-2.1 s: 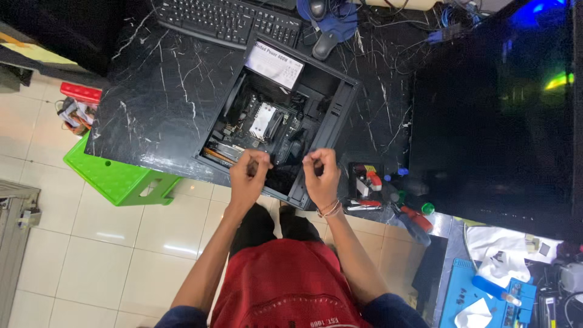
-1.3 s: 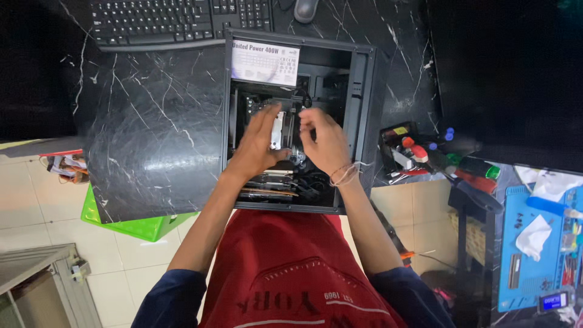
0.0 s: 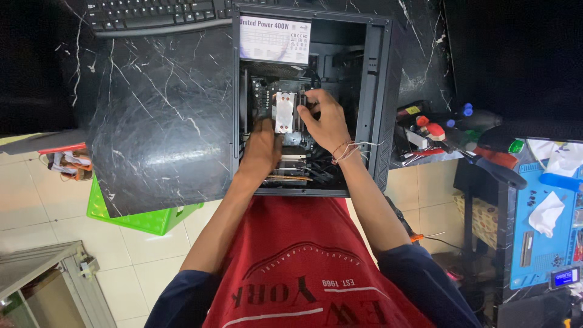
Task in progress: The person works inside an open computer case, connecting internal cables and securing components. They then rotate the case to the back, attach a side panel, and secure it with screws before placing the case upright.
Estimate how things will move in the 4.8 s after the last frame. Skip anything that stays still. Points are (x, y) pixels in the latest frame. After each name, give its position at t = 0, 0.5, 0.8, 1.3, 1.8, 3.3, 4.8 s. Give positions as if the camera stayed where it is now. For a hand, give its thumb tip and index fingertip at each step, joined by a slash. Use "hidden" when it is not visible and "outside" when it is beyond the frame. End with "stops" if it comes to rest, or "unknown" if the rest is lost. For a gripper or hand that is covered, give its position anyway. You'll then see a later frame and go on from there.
left hand: (279, 140)/(272, 130) (274, 153)/(270, 149) (287, 146)/(284, 150) (296, 147)/(282, 147) (298, 148)/(282, 146) (303, 150)/(271, 155) (304, 147)/(273, 147)
right hand: (300, 107)/(306, 95) (310, 104)/(306, 91) stops

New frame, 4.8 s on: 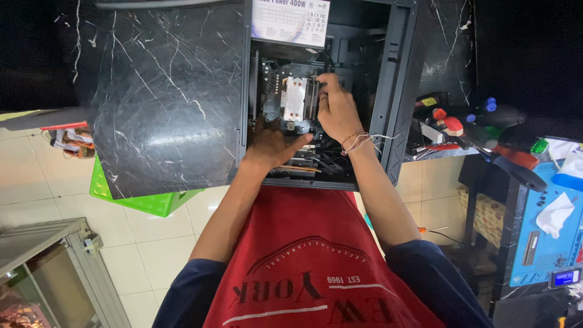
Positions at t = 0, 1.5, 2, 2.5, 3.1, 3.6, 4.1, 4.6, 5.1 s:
motherboard with CPU cooler: (295, 98) (293, 107) (294, 115) (297, 112) (295, 107) (294, 106) (291, 102) stops
left hand: (313, 136)/(280, 135) (289, 147)/(277, 161) (281, 149)/(271, 157) (280, 149)/(275, 156) (281, 145)/(273, 151) (287, 152)/(278, 122) (288, 152)/(280, 119) (292, 131)/(284, 123) (294, 132)/(279, 115)
right hand: (325, 94)/(317, 78) (328, 84)/(329, 89) unknown

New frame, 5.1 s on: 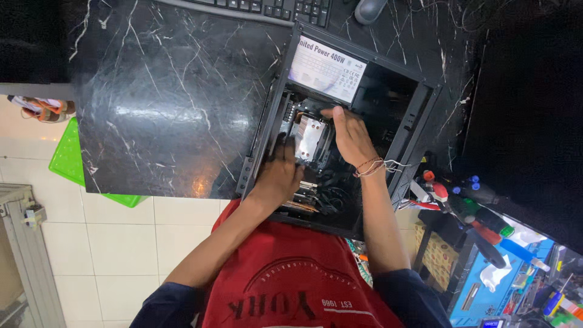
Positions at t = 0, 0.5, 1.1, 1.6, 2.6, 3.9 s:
left hand: (303, 167)/(291, 146) (313, 169)/(288, 174) (310, 170)/(290, 161) (304, 163)/(295, 163) (301, 160)/(299, 155) (301, 161)/(290, 139)
right hand: (340, 107)/(319, 114) (338, 103)/(321, 114) (338, 102)/(324, 115) (330, 113)/(326, 121) (329, 123)/(326, 116) (294, 109)/(300, 103)

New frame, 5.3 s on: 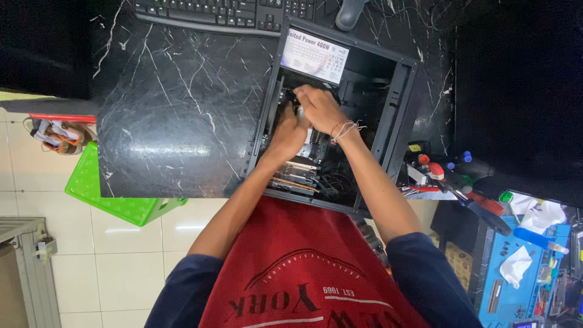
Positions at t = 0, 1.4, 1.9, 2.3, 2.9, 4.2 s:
left hand: (307, 120)/(291, 104) (308, 97)/(312, 100) (305, 92)/(309, 96) (303, 92)/(307, 96) (299, 91)/(302, 95) (295, 91)/(296, 98)
right hand: (301, 89)/(293, 90) (297, 106)/(294, 99) (293, 103)/(290, 98) (292, 97)/(292, 99) (293, 95)/(294, 101) (293, 97)/(295, 105)

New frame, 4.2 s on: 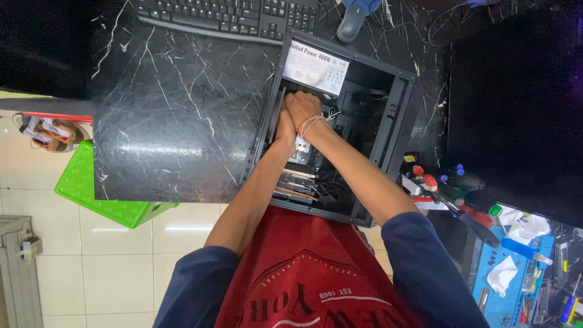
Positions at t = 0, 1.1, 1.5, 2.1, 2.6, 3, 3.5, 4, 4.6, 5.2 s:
left hand: (293, 98)/(294, 104) (285, 107)/(286, 110) (287, 100)/(286, 94) (289, 110)/(290, 107) (292, 108)/(291, 111) (299, 116)/(299, 109) (285, 126)/(289, 114) (277, 124)/(285, 111) (285, 128)/(287, 113) (286, 136)/(290, 113)
right hand: (290, 103)/(292, 111) (297, 105)/(293, 111) (322, 106)/(313, 105) (319, 106)/(313, 107) (317, 108)/(313, 113) (317, 105)/(313, 119) stops

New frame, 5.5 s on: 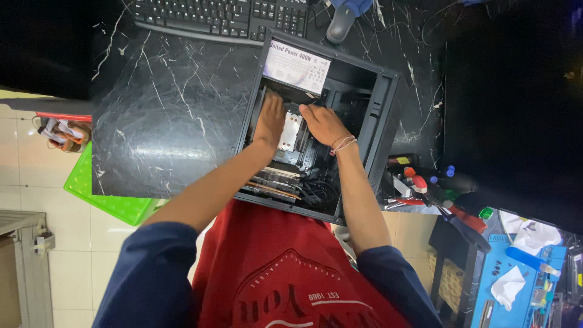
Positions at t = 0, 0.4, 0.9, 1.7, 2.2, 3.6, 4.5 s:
left hand: (277, 127)/(280, 107) (290, 129)/(280, 104) (276, 106)/(286, 106) (277, 107)/(287, 107) (278, 108)/(287, 107) (282, 113)/(289, 112) (284, 116)/(291, 114)
right hand: (301, 105)/(300, 118) (295, 100)/(289, 108) (273, 102)/(277, 107) (276, 103)/(280, 104) (276, 105)/(282, 109) (285, 103)/(288, 110) (283, 104)/(286, 107)

